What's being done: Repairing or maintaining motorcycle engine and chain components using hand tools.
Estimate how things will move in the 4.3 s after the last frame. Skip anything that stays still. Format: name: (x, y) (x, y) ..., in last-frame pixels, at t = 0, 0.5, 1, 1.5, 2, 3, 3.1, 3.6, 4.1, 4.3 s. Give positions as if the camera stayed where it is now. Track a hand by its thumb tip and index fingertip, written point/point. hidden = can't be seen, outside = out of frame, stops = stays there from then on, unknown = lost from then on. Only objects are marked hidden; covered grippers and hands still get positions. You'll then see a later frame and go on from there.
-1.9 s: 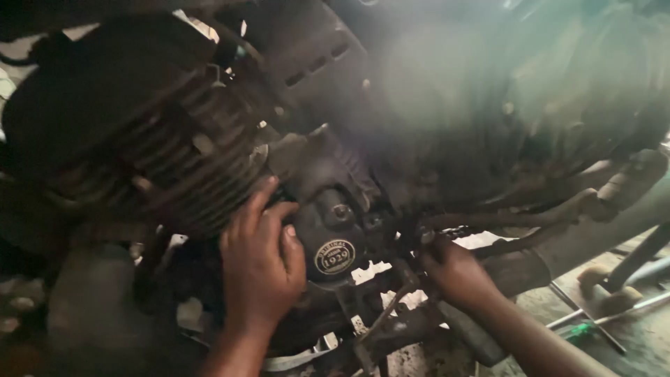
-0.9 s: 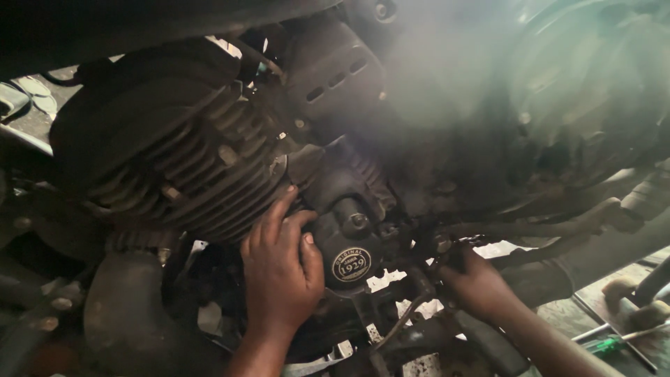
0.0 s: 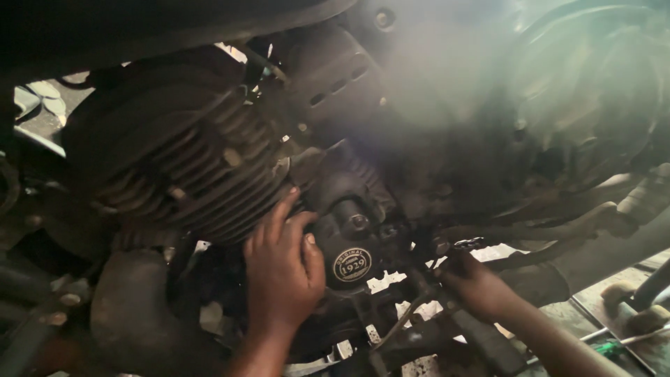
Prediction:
right hand: (439, 274)/(449, 254) (442, 280)/(442, 270) (444, 283)/(436, 279) (466, 295)/(445, 273) (451, 291)/(437, 277) (465, 296)/(449, 281) (471, 294)/(454, 271) (469, 300)/(454, 282) (461, 322)/(451, 273) (479, 298)/(465, 266)

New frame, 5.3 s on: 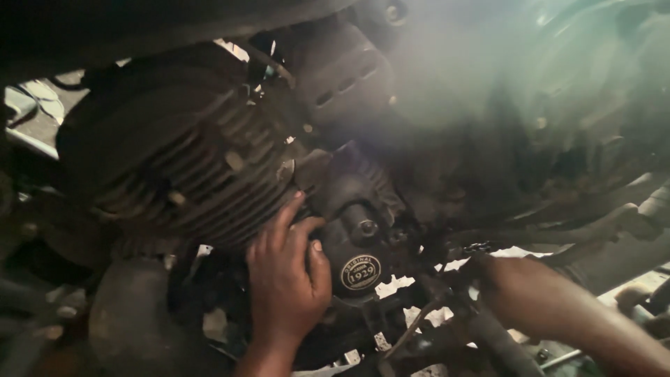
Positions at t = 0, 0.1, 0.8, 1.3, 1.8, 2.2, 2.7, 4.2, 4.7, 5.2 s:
right hand: (478, 299)/(468, 273) (484, 297)/(476, 267) (470, 312)/(454, 281) (478, 324)/(451, 282) (466, 313)/(434, 269) (469, 319)/(439, 273) (407, 295)/(403, 290) (410, 311)/(395, 283) (411, 319)/(393, 292) (403, 307)/(391, 274)

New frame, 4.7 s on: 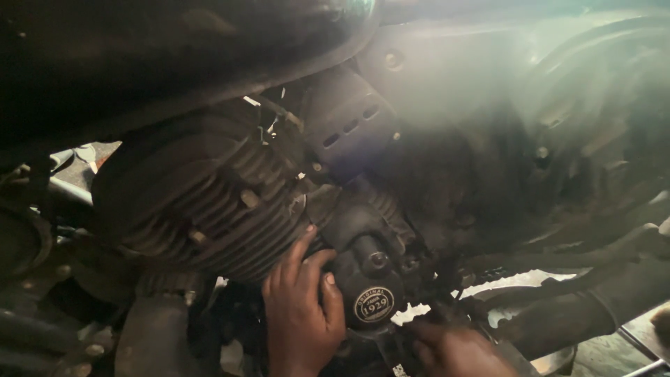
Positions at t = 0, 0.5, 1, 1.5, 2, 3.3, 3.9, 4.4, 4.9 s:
right hand: (427, 349)/(407, 320) (418, 337)/(403, 302) (437, 282)/(430, 256) (440, 272)/(433, 255) (408, 298)/(416, 274) (461, 317)/(462, 285) (456, 324)/(449, 305) (444, 347)/(424, 313) (440, 338)/(423, 309)

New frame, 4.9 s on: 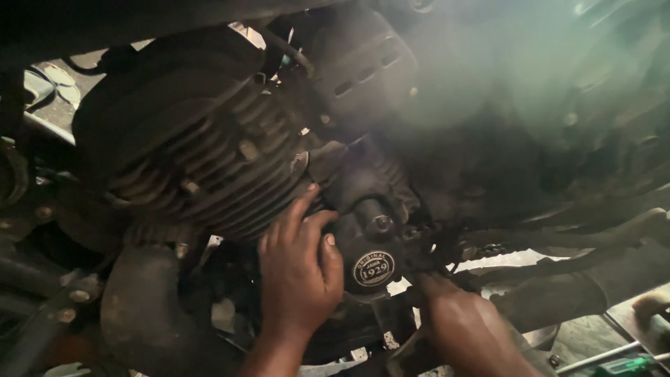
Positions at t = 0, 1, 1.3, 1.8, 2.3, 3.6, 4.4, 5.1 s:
thin black cable: (455, 266) (451, 265) (454, 265) (454, 262) hidden (458, 265) (462, 265) (470, 265)
right hand: (437, 307)/(422, 279) (414, 293)/(407, 267) (432, 306)/(420, 272) (419, 313)/(411, 273) (408, 323)/(395, 286) (413, 320)/(403, 284) (417, 305)/(421, 262) (418, 296)/(430, 264)

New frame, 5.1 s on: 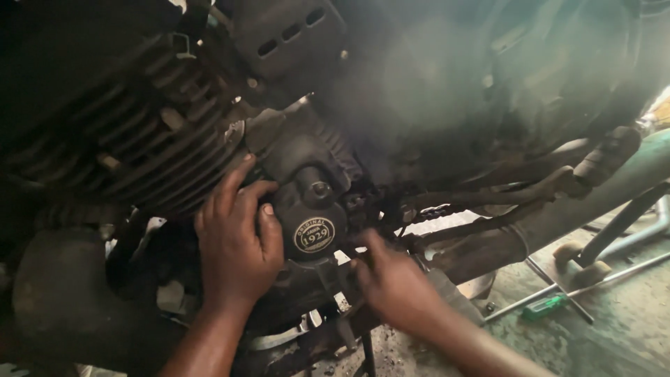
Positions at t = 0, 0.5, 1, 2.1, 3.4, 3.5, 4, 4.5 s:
right hand: (356, 264)/(369, 233) (360, 266)/(368, 242) (357, 283)/(365, 259) (355, 286)/(359, 260) (364, 261)/(368, 251) (378, 238)/(386, 228) (439, 207)/(456, 198) (452, 204)/(467, 189)

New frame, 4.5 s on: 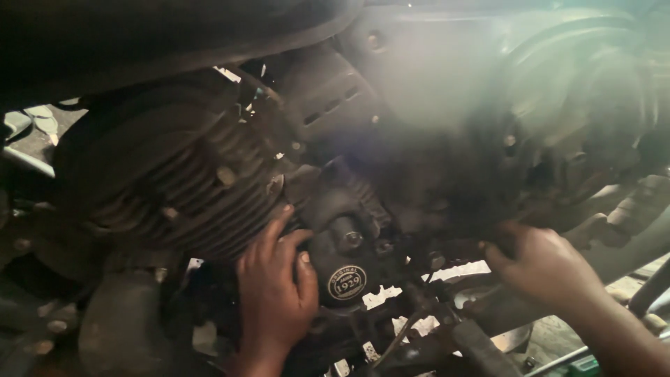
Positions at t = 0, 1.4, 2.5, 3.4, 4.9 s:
right hand: (484, 248)/(499, 233) (480, 250)/(490, 238) (439, 289)/(437, 274) (414, 301)/(415, 279) (430, 315)/(429, 268)

